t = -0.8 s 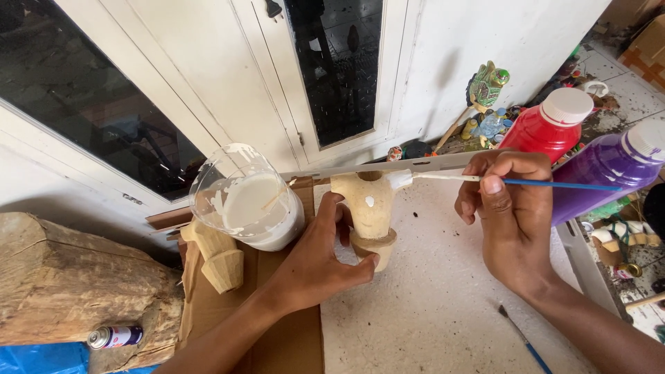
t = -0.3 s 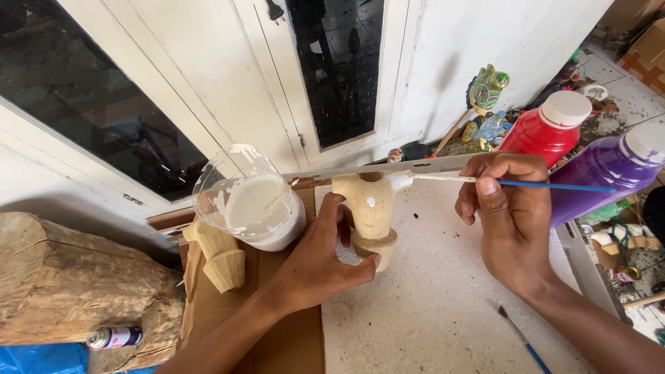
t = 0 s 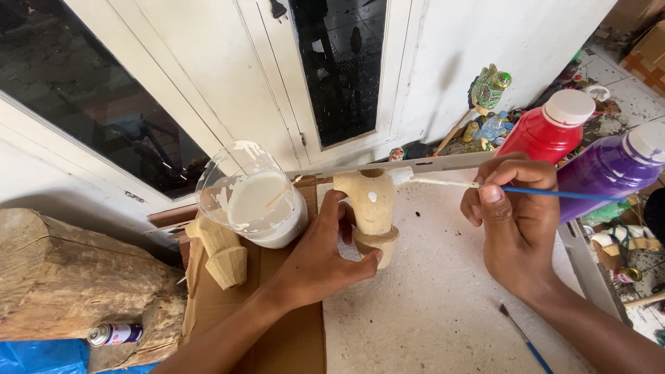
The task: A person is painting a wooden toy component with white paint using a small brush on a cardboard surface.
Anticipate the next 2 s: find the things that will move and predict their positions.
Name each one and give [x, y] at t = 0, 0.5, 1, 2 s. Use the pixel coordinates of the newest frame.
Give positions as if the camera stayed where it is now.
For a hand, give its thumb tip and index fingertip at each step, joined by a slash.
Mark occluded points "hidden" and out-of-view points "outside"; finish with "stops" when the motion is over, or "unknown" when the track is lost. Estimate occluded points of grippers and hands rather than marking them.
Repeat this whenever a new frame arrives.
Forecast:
small blue paintbrush with white-coated tip: [515, 189] [502, 215] [331, 153] [249, 182]
left hand: [375, 256]/[360, 216] [376, 260]/[356, 207] [376, 262]/[359, 209] [372, 262]/[359, 193]
right hand: [488, 186]/[497, 183] [535, 234]/[502, 207] [352, 169]/[328, 155] [290, 188]/[262, 172]

